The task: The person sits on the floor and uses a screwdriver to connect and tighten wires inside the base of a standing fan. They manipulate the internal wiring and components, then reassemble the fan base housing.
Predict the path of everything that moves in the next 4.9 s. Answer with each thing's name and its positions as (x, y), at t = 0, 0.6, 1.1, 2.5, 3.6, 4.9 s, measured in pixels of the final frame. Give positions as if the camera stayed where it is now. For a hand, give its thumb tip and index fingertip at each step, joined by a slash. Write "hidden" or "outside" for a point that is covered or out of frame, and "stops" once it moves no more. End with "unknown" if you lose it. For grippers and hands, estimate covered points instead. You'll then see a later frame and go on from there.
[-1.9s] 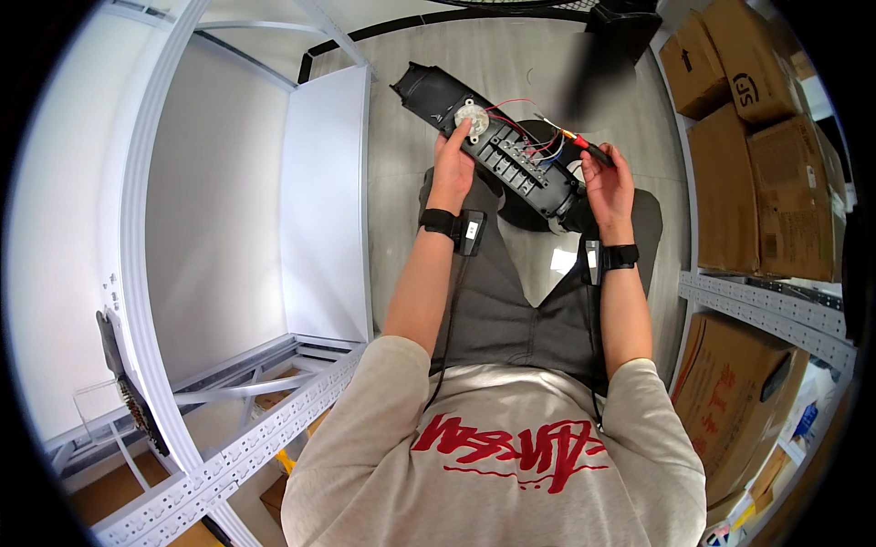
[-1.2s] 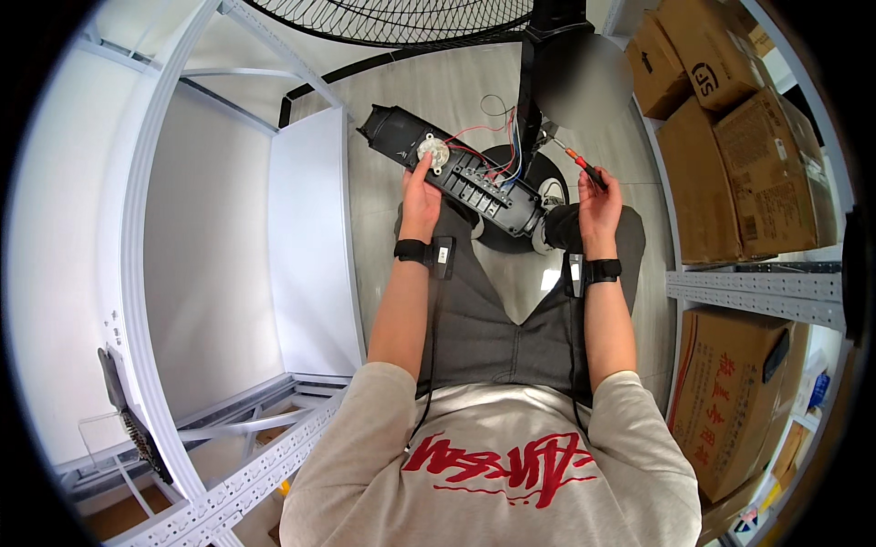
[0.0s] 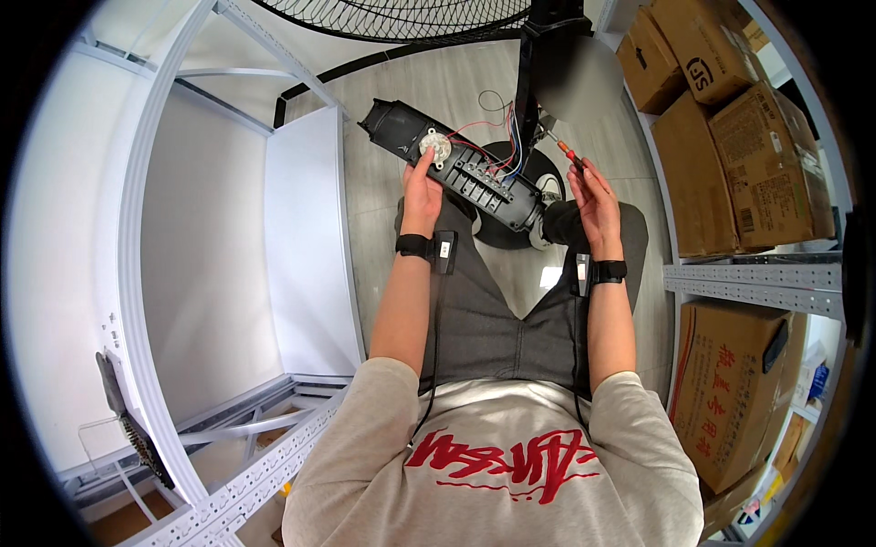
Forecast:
red and black screwdriver: (571, 156) (571, 160) (573, 163) (548, 114) (551, 118) (546, 160)
round white fan timer: (435, 148) (435, 147) (436, 147) (438, 146) (459, 142) (438, 150)
left hand: (429, 148)/(428, 139) (430, 148)/(430, 139) (431, 148)/(429, 139) (432, 147)/(433, 137) (454, 142)/(453, 134) (432, 152)/(434, 143)
right hand: (589, 171)/(581, 159) (595, 176)/(581, 164) (594, 177)/(579, 163) (570, 137)/(557, 120) (565, 138)/(563, 122) (570, 153)/(550, 150)

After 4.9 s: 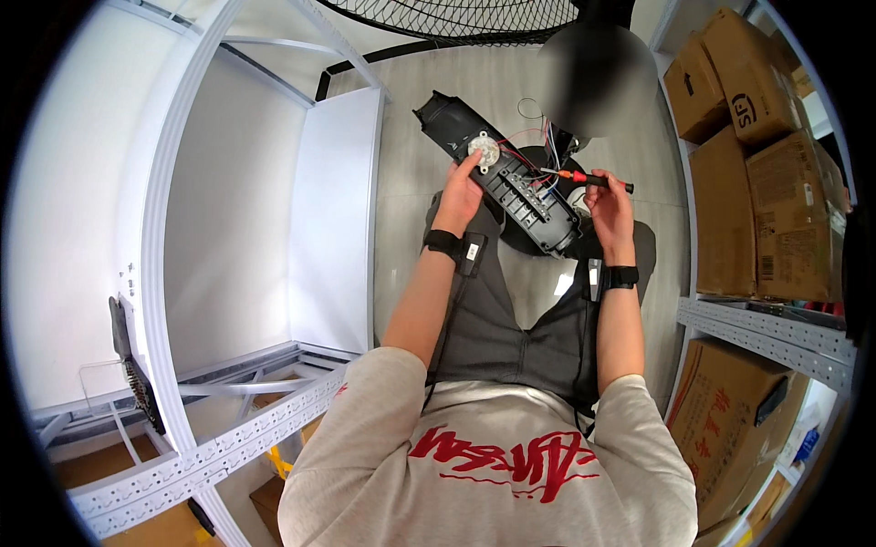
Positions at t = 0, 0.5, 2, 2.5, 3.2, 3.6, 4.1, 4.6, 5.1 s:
red and black screwdriver: (586, 179) (582, 181) (586, 185) (586, 176) (548, 163) (498, 145) (553, 136) (577, 151) (567, 154)
round white fan timer: (483, 150) (486, 149) (488, 150) (493, 149) (494, 147) (483, 148) (525, 135) (550, 149) (538, 152)
left hand: (477, 152)/(479, 142) (478, 149)/(489, 143) (480, 149)/(481, 137) (484, 147)/(484, 136) (480, 143)/(492, 137) (464, 140)/(489, 135) stops
right hand: (610, 177)/(591, 170) (608, 178)/(589, 175) (614, 184)/(594, 178) (608, 180)/(589, 170) (517, 159)/(521, 155) (483, 158)/(496, 131) (517, 148)/(528, 124) (542, 170)/(555, 138) (535, 171)/(548, 138)

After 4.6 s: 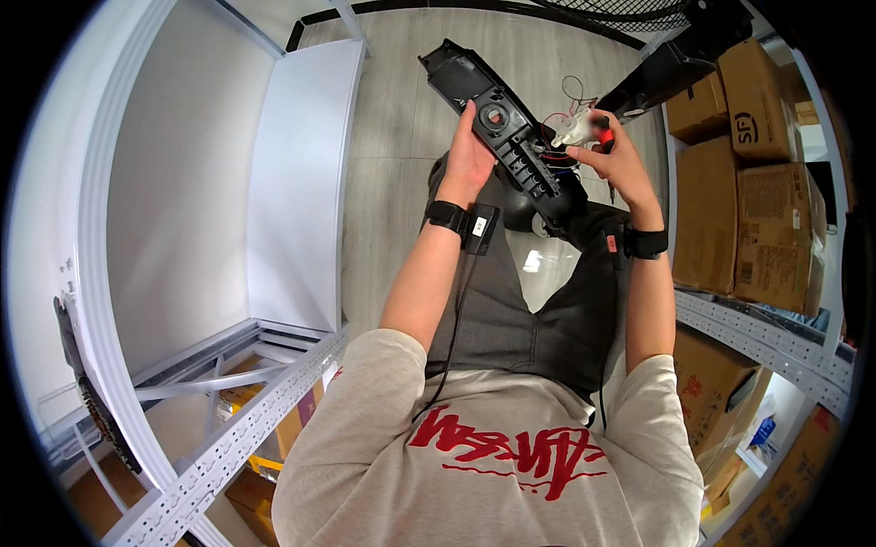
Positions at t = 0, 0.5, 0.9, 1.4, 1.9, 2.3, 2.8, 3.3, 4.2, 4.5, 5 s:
red and black screwdriver: (606, 137) (596, 138) (603, 145) (586, 138) (585, 142) (628, 155) (622, 160) (578, 137) (525, 124) stops
round white fan timer: (578, 129) (563, 129) (571, 136) (555, 127) (511, 126) (510, 126) (509, 126) (510, 126) (506, 116) stops
left hand: (470, 100)/(493, 96) (472, 102)/(493, 97) (474, 101)/(494, 97) (477, 102)/(498, 98) (484, 106)/(504, 105) stops
right hand: (568, 149)/(582, 117) (560, 150)/(575, 117) (566, 157)/(579, 118) (551, 145)/(560, 113) (544, 141)/(538, 137) (586, 169)/(596, 159) (577, 179)/(584, 166) (544, 145)/(547, 123) (505, 132)/(524, 105) stops

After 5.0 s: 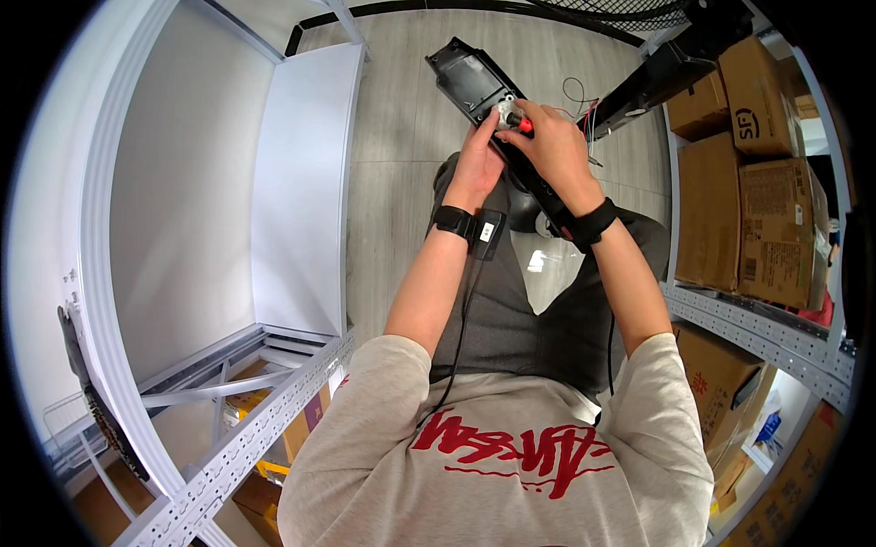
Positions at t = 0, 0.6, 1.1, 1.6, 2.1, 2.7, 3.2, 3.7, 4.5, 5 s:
red and black screwdriver: (523, 124) (531, 122) (532, 122) (534, 124) (606, 109) (523, 112) (560, 115) (567, 122) stops
left hand: (490, 109)/(507, 104) (497, 113)/(504, 104) (506, 120)/(503, 104) (507, 120)/(506, 105) (509, 119)/(502, 102) (513, 119)/(492, 99) (509, 119)/(462, 86) (509, 120)/(505, 108) stops
right hand: (503, 133)/(521, 104) (509, 133)/(519, 102) (512, 130)/(519, 101) (515, 128)/(521, 102) (564, 96)/(575, 94) (511, 110)/(513, 100) (565, 104)/(555, 102) (586, 114)/(570, 111) (588, 116)/(573, 114) (576, 117)/(566, 114)

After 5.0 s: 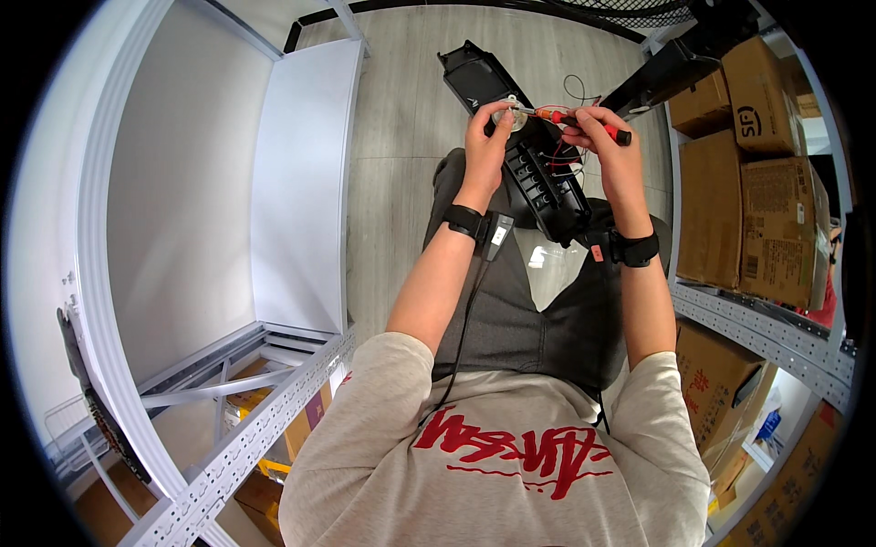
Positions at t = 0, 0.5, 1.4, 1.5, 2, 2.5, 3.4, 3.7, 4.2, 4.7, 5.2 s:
red and black screwdriver: (575, 123) (571, 124) (570, 108) (568, 106) (566, 104) (562, 94) stops
right hand: (581, 114)/(571, 110) (574, 121)/(569, 114) (568, 105)/(567, 100) (565, 106)/(564, 101) (558, 99)/(562, 90) (564, 90)/(576, 75) (578, 86)/(596, 82) (575, 78)/(594, 78) (575, 83)/(596, 81) (574, 82)/(598, 85) (580, 82)/(605, 87)

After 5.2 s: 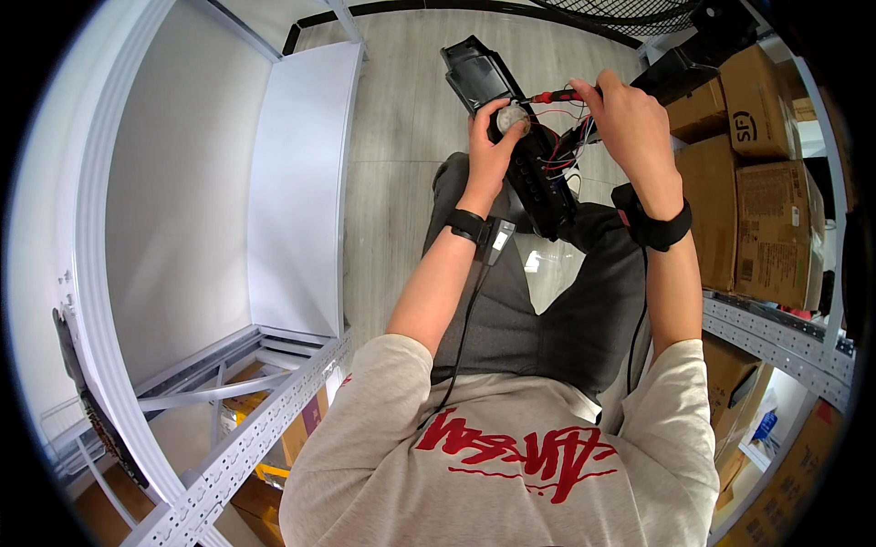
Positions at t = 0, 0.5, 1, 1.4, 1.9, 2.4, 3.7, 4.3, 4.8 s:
red and black screwdriver: (563, 96) (561, 94) (562, 96) (561, 98) (562, 98) (565, 101) (552, 99) (538, 96) (539, 98)
left hand: (521, 125)/(507, 102) (521, 125)/(507, 101) (520, 125)/(507, 99) (522, 127)/(507, 100) (524, 128)/(512, 109) (511, 117)/(499, 105) (516, 122)/(505, 108) (518, 124)/(477, 90) (519, 124)/(480, 90)
right hand: (581, 89)/(605, 94) (576, 93)/(603, 93) (579, 90)/(603, 94) (578, 90)/(600, 95) (577, 86)/(596, 92) (579, 88)/(595, 93) (571, 93)/(582, 94) (556, 93)/(567, 90) (555, 94)/(566, 92)

